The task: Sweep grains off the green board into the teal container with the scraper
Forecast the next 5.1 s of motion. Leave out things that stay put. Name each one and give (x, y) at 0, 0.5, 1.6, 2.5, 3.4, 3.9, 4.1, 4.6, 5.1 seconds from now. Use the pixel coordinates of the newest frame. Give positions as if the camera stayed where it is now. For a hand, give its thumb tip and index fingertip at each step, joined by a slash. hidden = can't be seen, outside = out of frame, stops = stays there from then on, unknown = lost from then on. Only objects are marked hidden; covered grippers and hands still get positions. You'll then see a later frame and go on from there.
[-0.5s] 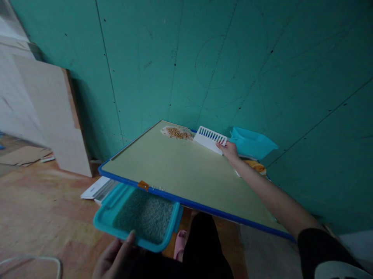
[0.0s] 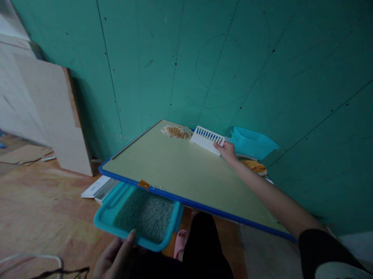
white slotted scraper: (207, 140) (202, 138) (176, 158) (201, 159) (196, 185) (194, 173) (187, 177) (178, 171) (173, 175)
teal container of rice: hidden hidden (144, 216) (148, 217) (152, 218) (145, 217) (141, 217) stops
small batch of rice grains: hidden hidden hidden (164, 184) (162, 189) (156, 186) (156, 186) (156, 186) hidden
right hand: (214, 144)/(215, 145) (209, 140)/(209, 141) (186, 162)/(186, 162) (211, 167)/(211, 167) (207, 189)/(205, 188) (204, 178)/(203, 178) (197, 180)/(197, 181) (189, 174)/(190, 174) (184, 180)/(185, 179)

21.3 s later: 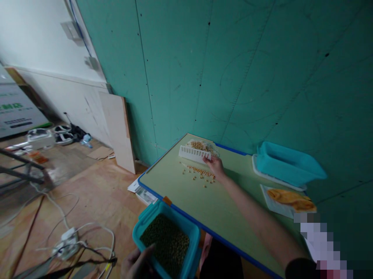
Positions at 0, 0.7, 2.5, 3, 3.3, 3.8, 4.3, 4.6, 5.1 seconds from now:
white slotted scraper: (195, 154) (193, 162) (218, 148) (220, 152) (219, 152) (226, 171) (233, 184) (230, 186) (223, 188)
teal container of beans: (167, 239) (164, 242) hidden hidden hidden (183, 256) (180, 252) stops
batch of yellow soybeans: (200, 173) (202, 176) (198, 183) stops
right hand: (202, 158)/(202, 157) (203, 164)/(203, 163) (225, 153)/(224, 155) (230, 157)/(229, 159) (227, 158)/(229, 160) (241, 180)/(240, 178) (249, 193)/(245, 194) (246, 195)/(242, 193) (239, 197)/(235, 194)

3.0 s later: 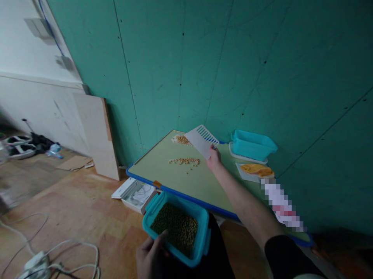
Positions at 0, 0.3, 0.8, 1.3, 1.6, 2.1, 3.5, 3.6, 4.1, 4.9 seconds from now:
white slotted scraper: (202, 140) (200, 140) (206, 153) (213, 162) (210, 163) (205, 165) (192, 184) (198, 169) (215, 142) (209, 149)
right hand: (209, 143)/(209, 146) (207, 144)/(209, 146) (218, 157)/(218, 157) (224, 166)/(223, 169) (222, 167)/(220, 169) (216, 168)/(214, 170) (204, 188)/(203, 187) (209, 177)/(208, 175) (223, 149)/(223, 150) (215, 151)/(217, 149)

